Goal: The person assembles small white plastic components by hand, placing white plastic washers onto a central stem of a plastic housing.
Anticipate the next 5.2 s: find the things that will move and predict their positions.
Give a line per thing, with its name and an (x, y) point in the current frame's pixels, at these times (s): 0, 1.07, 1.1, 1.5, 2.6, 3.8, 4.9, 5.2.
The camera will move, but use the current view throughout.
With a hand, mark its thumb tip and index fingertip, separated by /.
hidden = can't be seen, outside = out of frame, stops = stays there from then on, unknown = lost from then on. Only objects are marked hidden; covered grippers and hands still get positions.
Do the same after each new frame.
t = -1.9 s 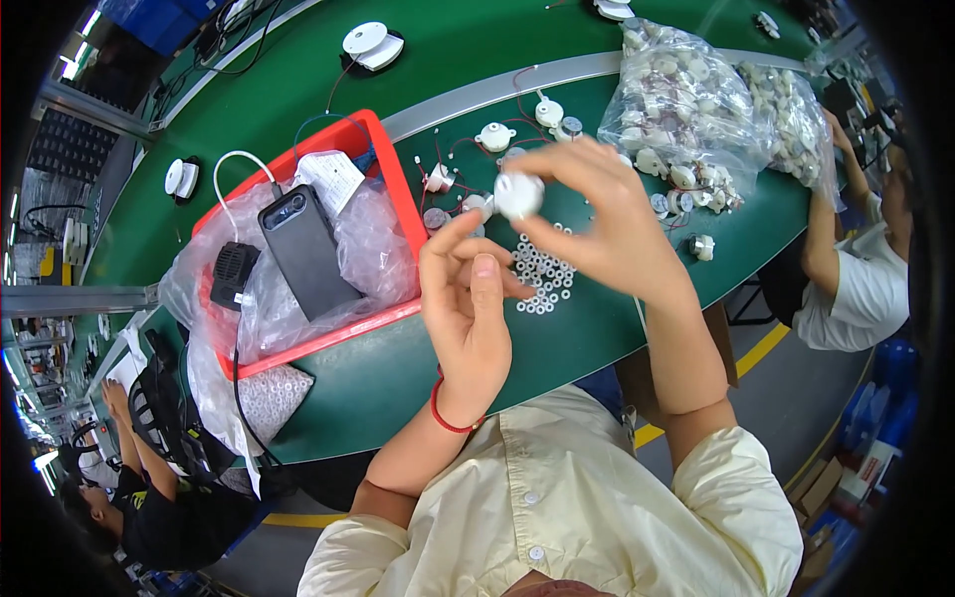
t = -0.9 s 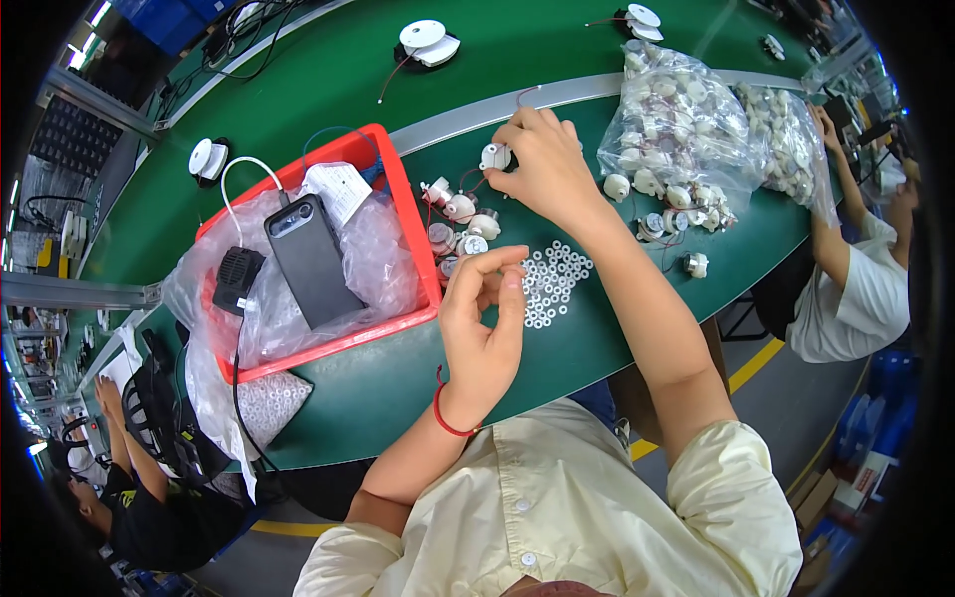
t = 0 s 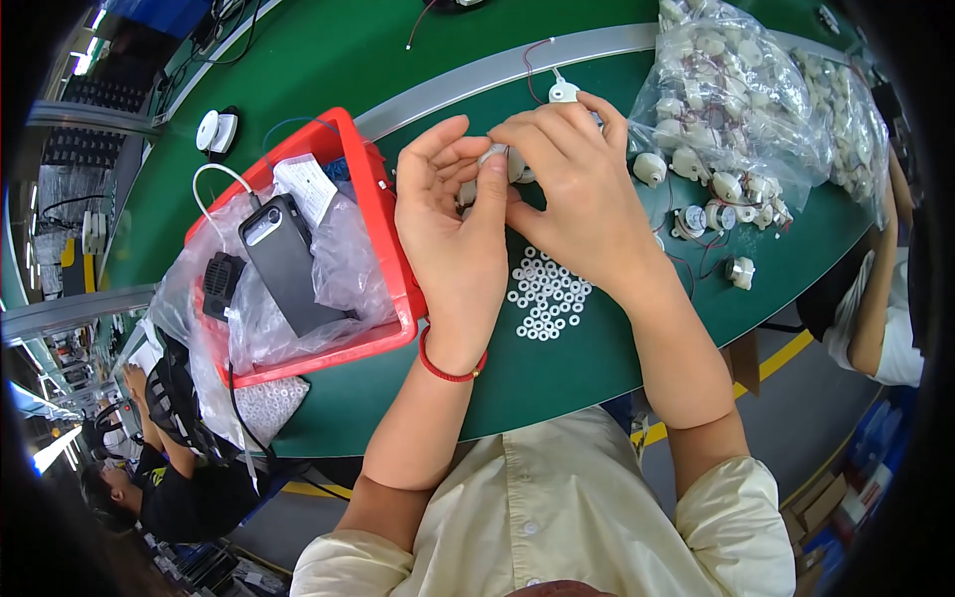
white plastic motor housing with wires: hidden (535, 152) (535, 148) (541, 150) (522, 172) (523, 102) (533, 145) (548, 162)
left hand: (490, 157)/(466, 121) (483, 173)/(477, 131) (488, 175)/(481, 128) (541, 173)/(520, 129) (521, 166)/(515, 155) (506, 138)/(484, 106) (508, 157)/(504, 108) (516, 163)/(526, 125)
right hand: (509, 183)/(505, 144) (549, 167)/(544, 131) (553, 163)/(551, 124) (569, 142)/(553, 154) (551, 151)/(532, 179) (539, 128)/(540, 75) (525, 135)/(525, 106) (599, 132)/(594, 106)

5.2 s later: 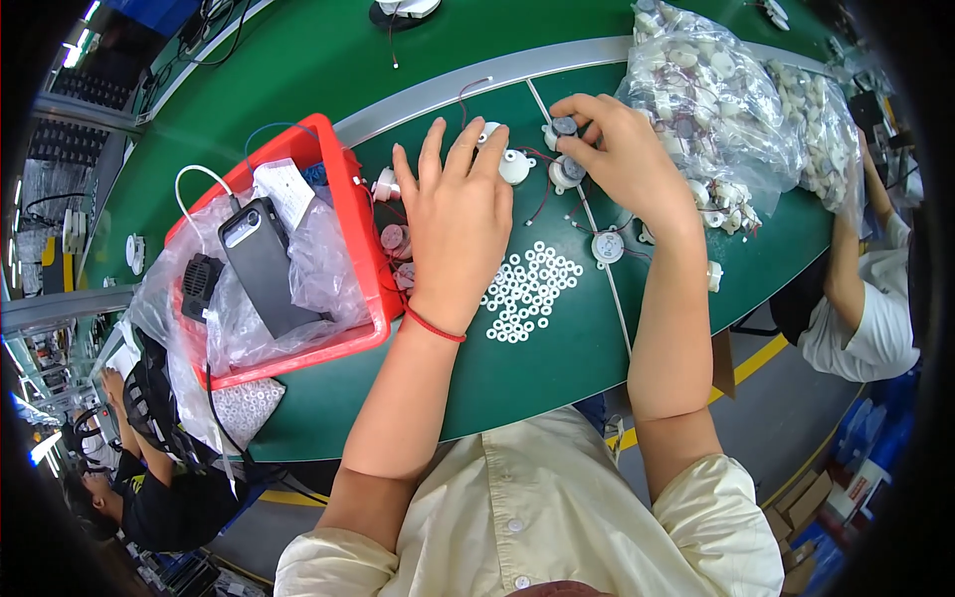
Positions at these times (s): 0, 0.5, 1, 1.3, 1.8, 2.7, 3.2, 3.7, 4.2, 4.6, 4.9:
white plastic motor housing with wires: (561, 131) (554, 91) (582, 73) (563, 111) (553, 133) (560, 174) (559, 193) (547, 198) (549, 208) (547, 225) (553, 174)
left hand: (487, 171)/(498, 134) (492, 161)/(491, 120) (490, 165)/(500, 130) (507, 154)/(487, 110) (498, 148)/(503, 117) (515, 185)/(517, 151) (536, 193)/(532, 169) (522, 181)/(522, 175) (492, 189)/(491, 179) (503, 181)/(514, 170) (444, 260)/(466, 227)
right hand: (569, 140)/(565, 116) (554, 110)/(561, 74) (623, 79)/(566, 48) (605, 99)/(543, 75) (573, 115)/(535, 104) (568, 163)/(542, 153) (577, 157)/(532, 163) (567, 167)/(527, 171) (526, 176)/(496, 177) (548, 176)/(515, 174) (563, 145)/(548, 134)

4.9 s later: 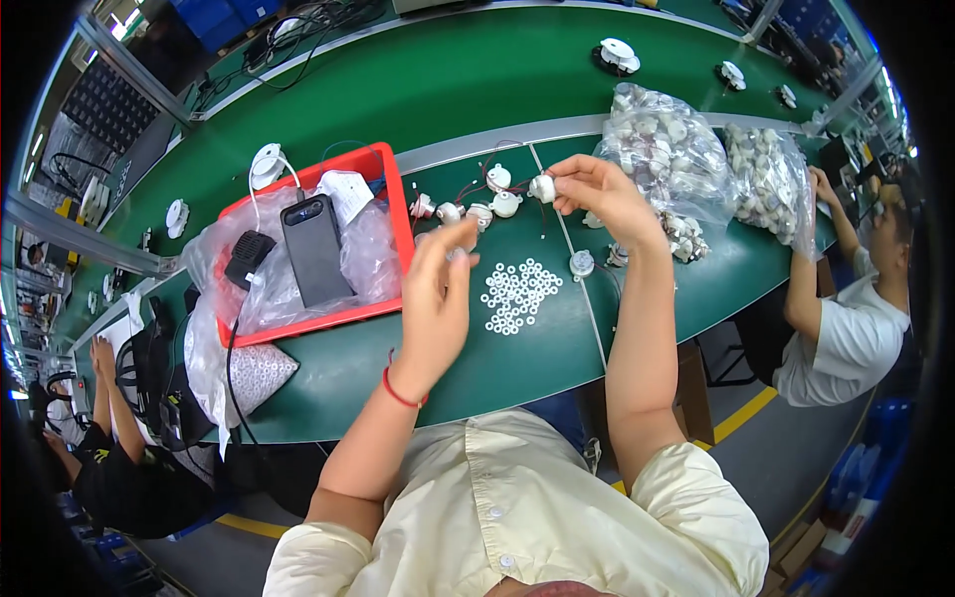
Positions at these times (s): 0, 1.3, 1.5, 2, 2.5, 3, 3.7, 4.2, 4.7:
white plastic motor housing with wires: (543, 188) (517, 212) stops
white plastic motor housing with wires: (582, 263) (583, 261) (601, 259) (593, 279) (574, 301) (595, 280) (616, 304) stops
left hand: (465, 252)/(482, 232) (521, 300)/(528, 266) (547, 295)/(555, 254) (570, 313)/(571, 260) (553, 321)/(550, 278) (518, 233)/(520, 214) (513, 316)/(529, 299) (530, 253)/(539, 248) (539, 216)/(547, 198)
right hand: (552, 187)/(543, 182) (582, 279)/(592, 249) (594, 277)/(589, 241) (627, 275)/(564, 257) (587, 298)/(577, 284) (620, 281)/(598, 253) (630, 304)/(616, 288) (621, 303)/(610, 287) (615, 304)/(604, 289)

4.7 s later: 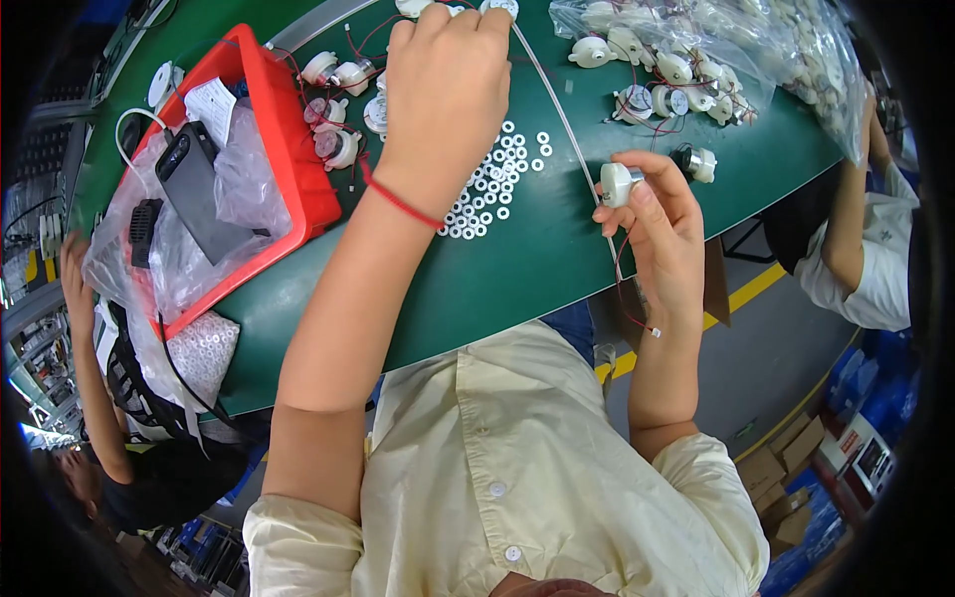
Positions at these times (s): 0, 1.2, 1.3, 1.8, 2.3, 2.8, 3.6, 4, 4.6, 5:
white plastic motor housing with wires: (619, 184) (597, 217) (599, 217) (574, 234) (563, 253) (578, 229) (581, 225) (570, 221) (568, 215) (542, 314)
small white plastic washer: hidden (522, 214) (531, 220) (525, 222) (525, 222) (525, 222) (525, 222) (525, 222) (541, 270) (555, 312)
left hand: (499, 59)/(508, 31) (522, 278)/(524, 228) (530, 282)/(532, 232) (531, 277)/(527, 252) (538, 288)/(530, 272) (549, 317)/(547, 291) (546, 319)/(544, 308) (549, 318)/(550, 300) (552, 305)/(546, 303) (535, 320)/(521, 284)
right hand: (629, 185)/(611, 160) (613, 216)/(600, 189) (614, 217)/(601, 188) (584, 244)/(581, 204) (566, 284)/(576, 220) (568, 255)/(588, 212) (575, 249)/(587, 208) (573, 244)/(578, 206) (572, 234)/(581, 203) (587, 297)/(532, 259)

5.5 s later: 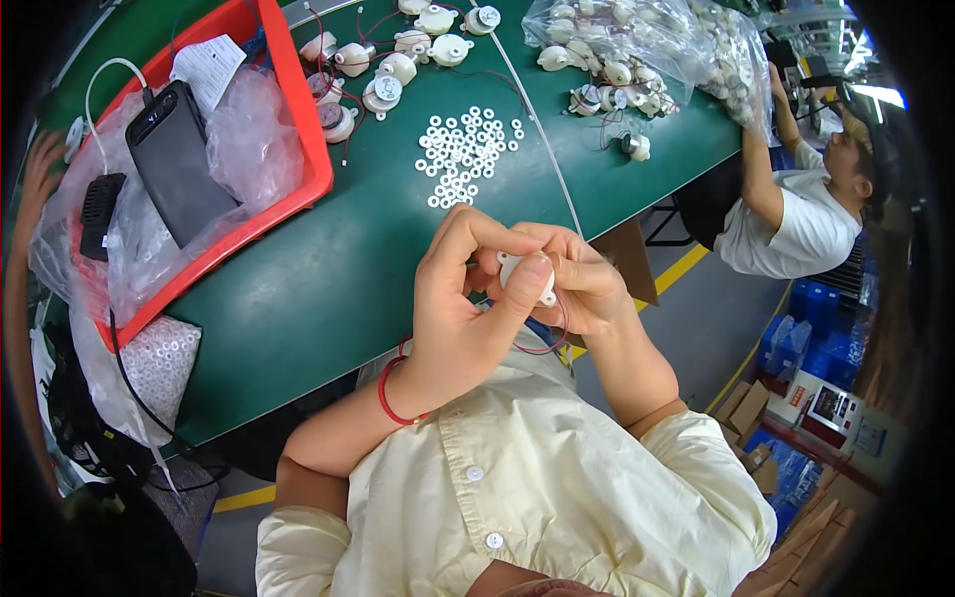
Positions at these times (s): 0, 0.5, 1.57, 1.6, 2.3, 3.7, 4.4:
white plastic motor housing with wires: (528, 278) (547, 20) hidden hidden hidden hidden hidden
bunch of white wired motor housings: (385, 66) (385, 66) (401, 16) (394, 16) (362, 29) (396, 5) outside
left hand: (546, 269)/(530, 252) (441, 164)/(426, 114) (425, 54)/(396, 10) (428, 49)/(399, 5) (310, 97)/(324, 48) (351, 70)/outside (363, 32)/outside
right hand: (568, 257)/(504, 256) (580, 18)/(559, 1) (426, 93)/(399, 1) (423, 85)/outside (371, 81)/outside (429, 35)/(431, 22) (397, 2)/outside

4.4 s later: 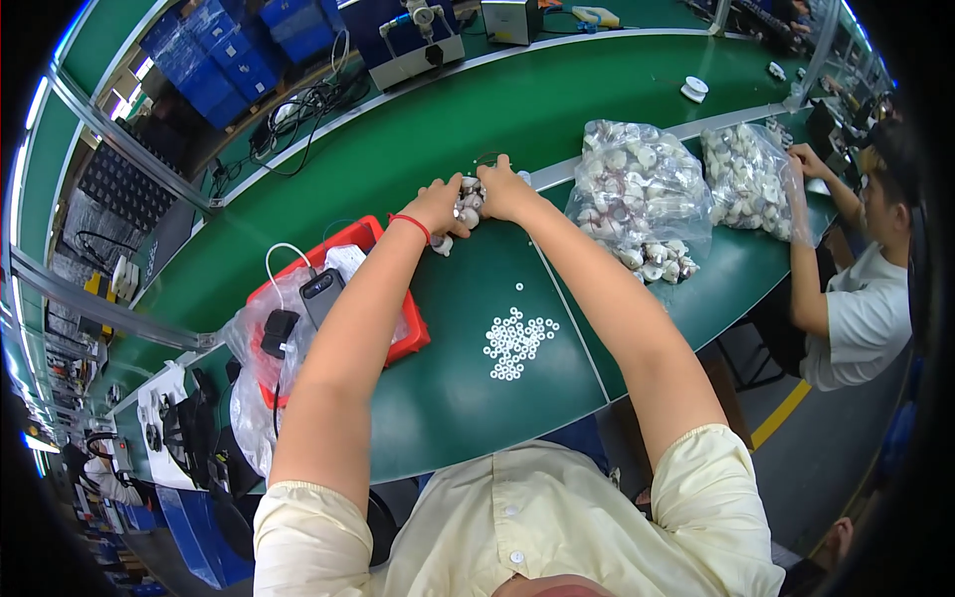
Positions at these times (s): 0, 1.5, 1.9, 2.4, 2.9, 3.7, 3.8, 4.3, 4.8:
white plastic motor housing with wires: (658, 315) (658, 315) (658, 315) (658, 315) (647, 338) (640, 355) (640, 352) (632, 356) (630, 358)
bunch of white wired motor housings: (467, 203) (476, 142) (501, 151) (501, 151) hidden hidden hidden hidden hidden
left hand: (464, 242)/(458, 171) (458, 181)/(441, 131) (450, 361)/(461, 317) (507, 317)/(514, 269) (502, 380)/(509, 362) (511, 392)/(513, 369) (518, 389)/(517, 372) (542, 377)/(540, 372) (525, 367)/(523, 362)
right hand: (485, 216)/(481, 173) (497, 153)/(507, 129) (632, 182)/(622, 161) (557, 327)/(546, 287) (629, 340)/(647, 317) (635, 349)/(638, 340) (636, 345)/(640, 336) (621, 355)/(631, 341) (619, 358)/(629, 341)

